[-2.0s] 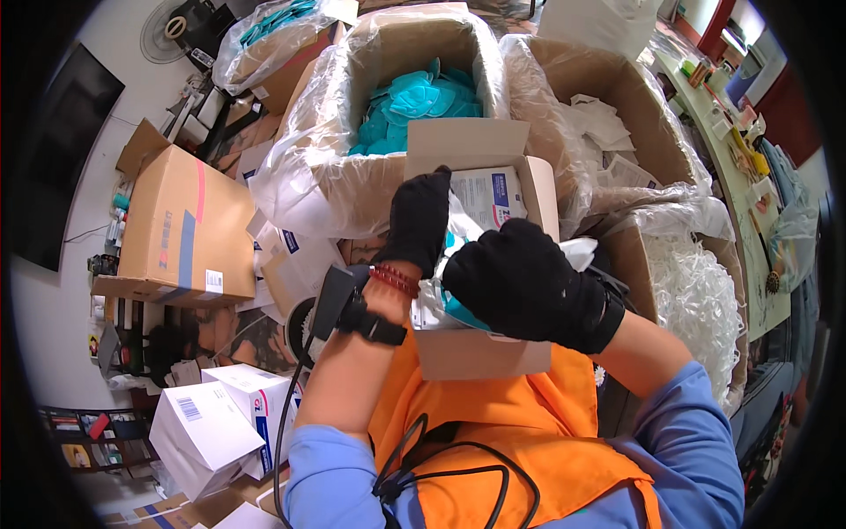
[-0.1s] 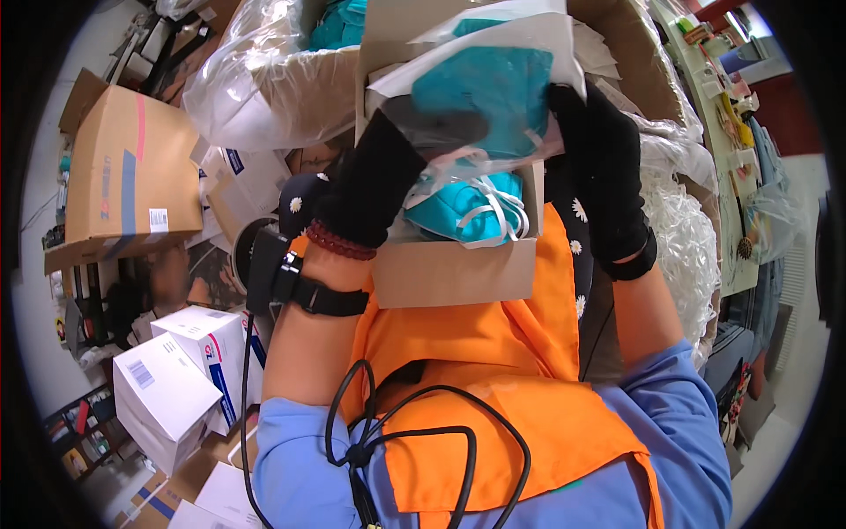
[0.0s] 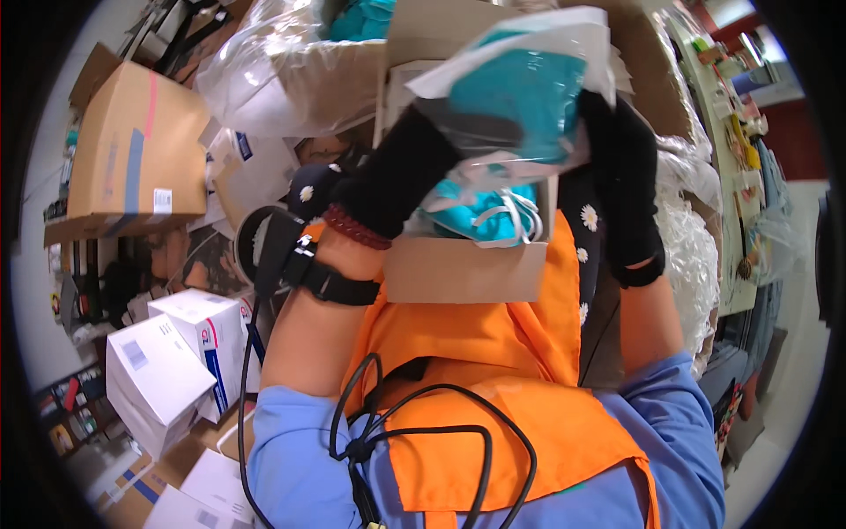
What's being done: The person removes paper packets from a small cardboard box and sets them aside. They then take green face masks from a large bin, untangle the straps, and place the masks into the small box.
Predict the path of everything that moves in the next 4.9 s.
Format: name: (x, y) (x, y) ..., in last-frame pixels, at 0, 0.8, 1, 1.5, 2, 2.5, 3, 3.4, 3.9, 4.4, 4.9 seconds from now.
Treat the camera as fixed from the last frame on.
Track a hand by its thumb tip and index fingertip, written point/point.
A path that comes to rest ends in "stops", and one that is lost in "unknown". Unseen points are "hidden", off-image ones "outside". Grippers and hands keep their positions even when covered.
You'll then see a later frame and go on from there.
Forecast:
small open cardboard box: (465, 165) (465, 165) (465, 165) (482, 147) (480, 148) (482, 145) (492, 144) stops
clear and white mask wrapper: (513, 90) (650, 56) (612, 70) hidden hidden hidden hidden hidden hidden hidden hidden
teal face mask: (516, 95) (416, 76) (415, 80) (415, 80) (415, 80) (415, 80) (415, 80) (421, 86) (451, 31) hidden hidden
teal face mask: (469, 202) (469, 202) (469, 202) (469, 202) (469, 202) (469, 202) (449, 138) (461, 166) (486, 20) outside (525, 29)
teal face mask: (500, 220) (500, 220) (500, 220) (500, 220) (500, 220) (500, 220) (500, 220) (500, 220) (500, 220) (508, 169) (504, 122)
left hand: (489, 153)/(502, 124) (446, 152)/(419, 113) (463, 258)/(485, 163) (484, 210)/(487, 192) (483, 216)/(482, 199) (486, 313)/(492, 272) (456, 207)/(454, 189) (405, 105)/(385, 78) (393, 84)/(386, 70) (474, 187)/(475, 152) (423, 137)/(444, 98)
right hand: (582, 115)/(576, 95) (671, 122)/(688, 90) (662, 104)/(657, 90) (608, 184)/(593, 185) (460, 333)/(447, 292) (590, 264)/(585, 257) (460, 119)/(457, 56) (484, 143)/(486, 115) (524, 45)/(534, 24) (561, 29)/(570, 18) (565, 66)/(558, 3)

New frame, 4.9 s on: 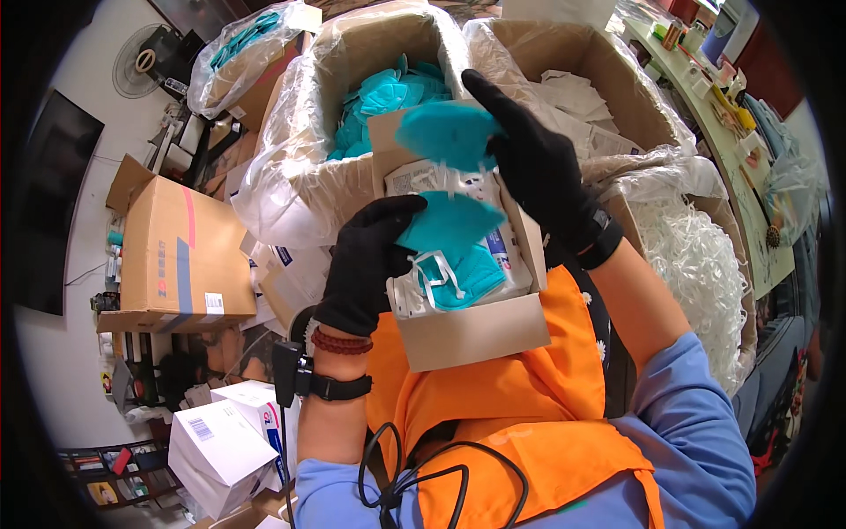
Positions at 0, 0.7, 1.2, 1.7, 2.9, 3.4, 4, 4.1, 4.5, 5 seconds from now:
teal face mask: (449, 135) (485, 181) (480, 182) (481, 230) (478, 239) (478, 243) (574, 227) (604, 225) (645, 230) (658, 258)
teal face mask: (449, 222) (487, 190) (483, 190) hidden hidden hidden hidden hidden hidden hidden
teal face mask: (463, 278) (471, 268) (466, 271) (476, 247) hidden hidden hidden hidden hidden hidden
left hand: (408, 241)/(417, 205) (459, 260)/(438, 221) (445, 271)/(441, 249) (462, 225)/(447, 204) (418, 219)/(427, 200) (454, 241)/(446, 207) (474, 251)/(474, 230) (444, 236)/(449, 225) (472, 281)/(484, 271) (516, 378)/(539, 351)
right hand: (504, 143)/(472, 94) (499, 188)/(502, 160) (504, 181)/(500, 165) (498, 247)/(504, 187) (498, 268)/(511, 204) (532, 225)/(558, 172) (566, 224)/(568, 205) (588, 216)/(586, 198) (639, 210)/(632, 187) (647, 213)/(633, 183)

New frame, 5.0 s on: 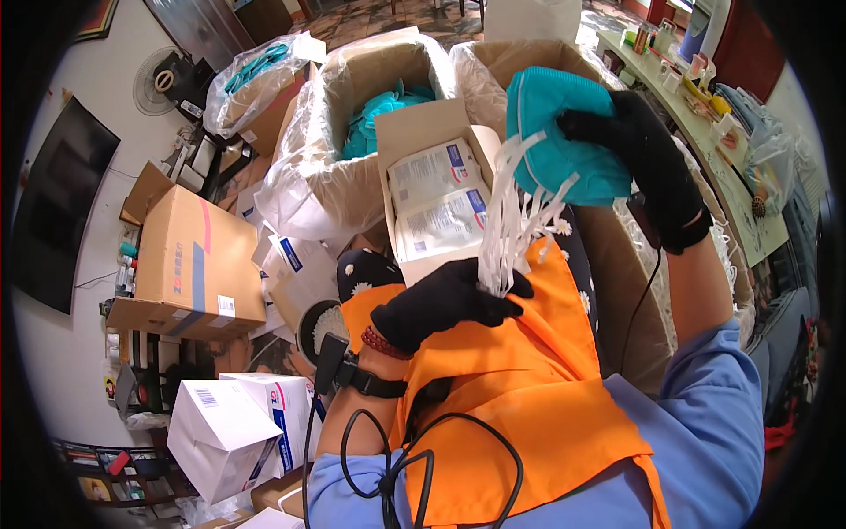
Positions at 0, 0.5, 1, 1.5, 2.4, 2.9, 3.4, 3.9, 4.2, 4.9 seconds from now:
teal face mask: (566, 136) (562, 131) (583, 122) (610, 111) (580, 167) (584, 131) (589, 130) (586, 140) (586, 144) (585, 165)
left hand: (502, 295)/(521, 277) (497, 268)/(519, 274) (497, 267)/(515, 265) (495, 282)/(507, 264) (521, 244)/(519, 219) (495, 260)/(521, 255) (505, 285)/(526, 276) (502, 273)/(514, 277) (503, 279)/(517, 274) (529, 313)/(539, 308)
right hand: (565, 127)/(560, 119) (564, 119)/(554, 105) (590, 114)/(577, 101) (621, 95)/(608, 90) (579, 162)/(583, 121) (587, 116)/(596, 99) (589, 119)/(587, 104) (586, 135)/(586, 119) (584, 138)/(587, 115) (587, 155)/(584, 142)

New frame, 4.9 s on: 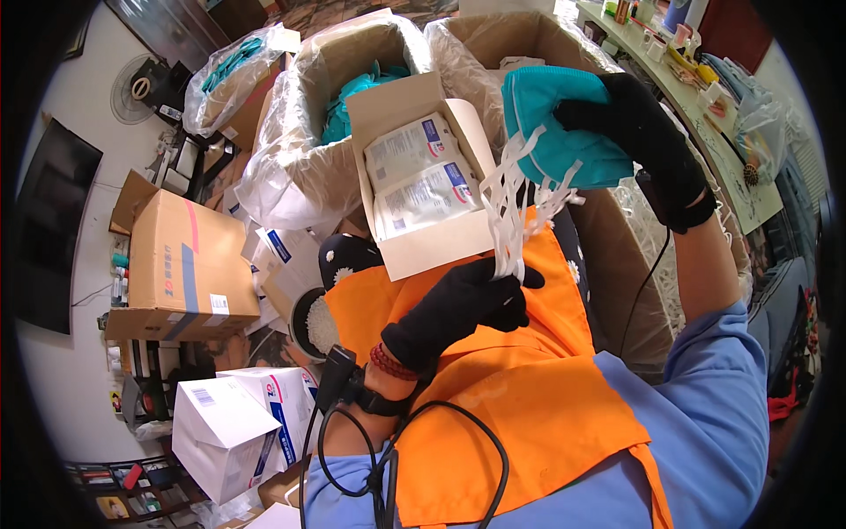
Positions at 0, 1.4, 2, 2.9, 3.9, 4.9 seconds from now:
teal face mask: (563, 127) (616, 116) (521, 320) (652, 368) (492, 144) (476, 61)
left hand: (514, 284)/(525, 279) (489, 307)/(496, 319) (472, 292)/(470, 275) (406, 395)/(412, 377) (303, 244)/(317, 223) (482, 227)/(505, 224)
right hand: (564, 116)/(561, 104) (618, 103)/(611, 93) (500, 307)/(474, 305) (634, 376)/(589, 349) (518, 152)/(485, 99) (476, 27)/(454, 38)

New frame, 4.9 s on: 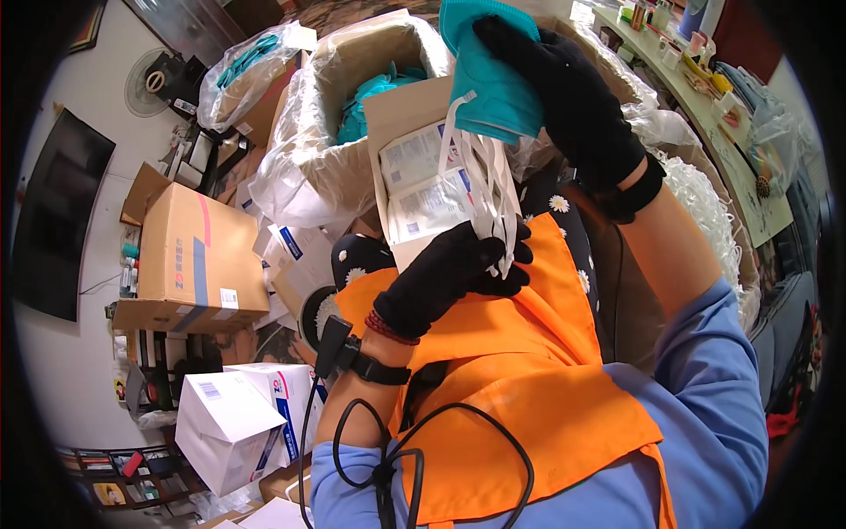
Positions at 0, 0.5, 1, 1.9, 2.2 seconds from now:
teal face mask: (492, 69) (563, 69) (572, 84) (608, 113) (593, 227)
left hand: (494, 237)/(517, 233) (494, 265)/(510, 276) (531, 270)/(539, 277) (486, 288)/(498, 291) (484, 287)/(489, 273)
right hand: (493, 35)/(470, 44) (574, 53)/(554, 42) (596, 69)/(584, 41) (637, 90)/(587, 85) (604, 201)/(551, 191)

